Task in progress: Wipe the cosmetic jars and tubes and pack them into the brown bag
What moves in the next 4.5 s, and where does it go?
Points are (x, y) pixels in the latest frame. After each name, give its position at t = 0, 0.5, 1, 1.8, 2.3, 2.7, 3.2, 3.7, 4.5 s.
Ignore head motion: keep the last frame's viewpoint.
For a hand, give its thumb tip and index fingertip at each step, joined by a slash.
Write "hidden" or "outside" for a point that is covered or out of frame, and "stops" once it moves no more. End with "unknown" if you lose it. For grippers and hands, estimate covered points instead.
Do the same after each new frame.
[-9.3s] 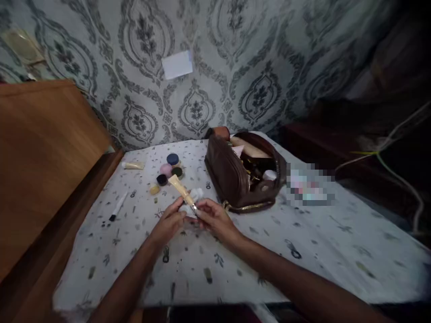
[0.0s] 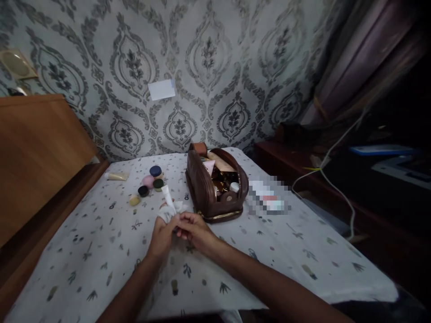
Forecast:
white tube with black cap: (170, 203) (165, 219) (169, 216) (167, 225) (158, 227) (160, 218) (166, 210) (163, 223) (196, 206)
crumpled white wipe: (172, 213) (158, 207) (161, 227) (155, 234) (135, 222) (140, 218) (167, 231) (154, 211) hidden
left hand: (181, 213)/(178, 204) (164, 200)/(161, 201) (170, 229)/(170, 222) (158, 243)/(159, 223) (145, 217)/(144, 212) (137, 206)/(143, 205) (171, 219)/(174, 212) (153, 202)/(150, 198) unknown
right hand: (174, 222)/(175, 223) (165, 237)/(176, 233) (175, 216)/(177, 212) (177, 213)/(181, 221) (171, 227)/(171, 226) (167, 234)/(173, 230) (170, 226)/(175, 227) (166, 232)/(171, 231) (218, 200)/(212, 202)

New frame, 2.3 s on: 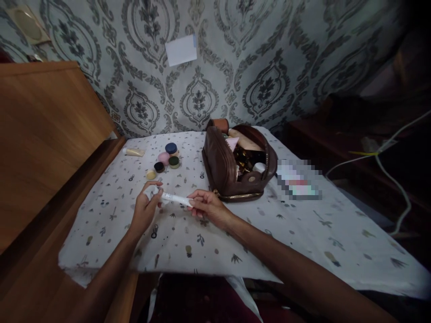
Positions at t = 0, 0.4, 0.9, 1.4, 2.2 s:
white tube with black cap: (176, 199) (178, 191) (184, 184) (181, 196) (222, 181)
crumpled white wipe: (155, 193) (159, 190) (185, 204) (173, 184) hidden
left hand: (164, 190)/(163, 185) (157, 178)/(162, 179) (190, 193)/(192, 187) (173, 176)/(169, 172) unknown
right hand: (189, 201)/(188, 200) (185, 206)/(191, 204) (188, 200)/(193, 201) (185, 204)/(189, 204) (248, 177)/(237, 179)

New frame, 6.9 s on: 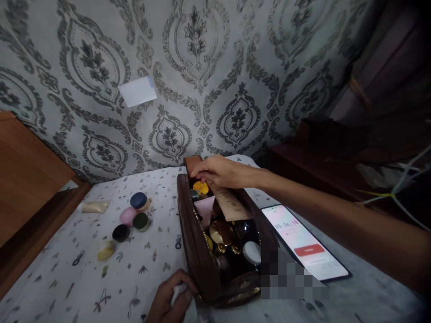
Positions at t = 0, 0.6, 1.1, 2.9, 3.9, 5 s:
crumpled white wipe: (181, 295) (169, 296) (132, 278) outside outside (134, 322)
peach jar with blue lid: (140, 203) (140, 203) (140, 203) hidden (163, 269) (166, 274)
left hand: (191, 284)/(193, 294) (173, 276)/(179, 279) (133, 258)/(143, 264) outside outside/(130, 282) outside/(146, 296)
right hand: (203, 176)/(192, 181) (237, 231)/(216, 218) unknown

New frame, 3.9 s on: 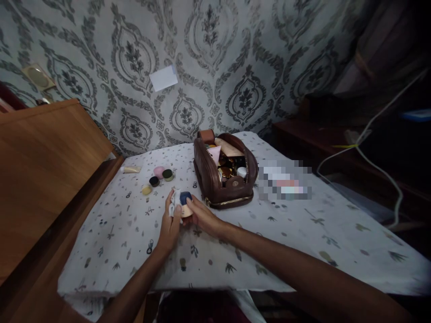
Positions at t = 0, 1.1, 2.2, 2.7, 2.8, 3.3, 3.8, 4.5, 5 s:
crumpled white wipe: (172, 205) (176, 206) (179, 203) (173, 202) (172, 201) (189, 203) (173, 201) (186, 202) (175, 202)
peach jar with blue lid: (186, 204) (188, 209) (184, 212) (180, 213) (181, 214) (189, 215) (182, 211) (194, 213) (189, 209)
left hand: (177, 204)/(173, 190) (179, 205)/(181, 200) (181, 202)/(184, 199) (175, 198)/(175, 195) (175, 199)/(175, 195) (187, 214)/(194, 198) (177, 199)/(179, 200) (188, 213)/(190, 197) (177, 201)/(178, 194)
right hand: (186, 199)/(181, 203) (179, 220)/(181, 203) (182, 224)/(185, 204) (179, 224)/(178, 198) (182, 225)/(178, 198) (183, 221)/(183, 207) (182, 221)/(181, 198) (186, 217)/(183, 199) (184, 216)/(181, 197)

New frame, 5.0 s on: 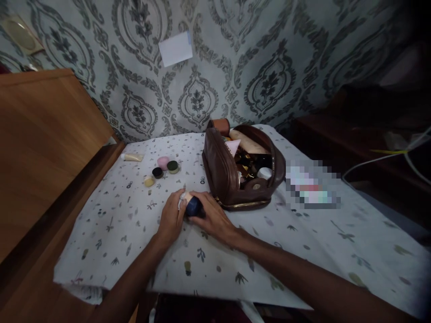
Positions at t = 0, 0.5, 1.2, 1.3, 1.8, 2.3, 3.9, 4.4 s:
crumpled white wipe: (182, 200) (180, 200) (186, 202) (183, 199) (178, 201) (190, 203) (177, 211) hidden
peach jar with blue lid: (193, 205) (191, 202) (195, 205) (194, 205) (191, 207) (196, 204) (189, 200) (184, 210)
left hand: (184, 199)/(185, 190) (182, 199)/(184, 190) (188, 204)/(187, 189) (185, 202)/(184, 189) (180, 199)/(182, 194) (193, 209)/(193, 190) (186, 208)/(183, 190) unknown
right hand: (191, 216)/(188, 195) (190, 213)/(189, 193) (194, 216)/(191, 196) (191, 218)/(191, 197) (192, 221)/(188, 195) (192, 215)/(189, 196) (192, 208)/(190, 192) (191, 223)/(177, 211)

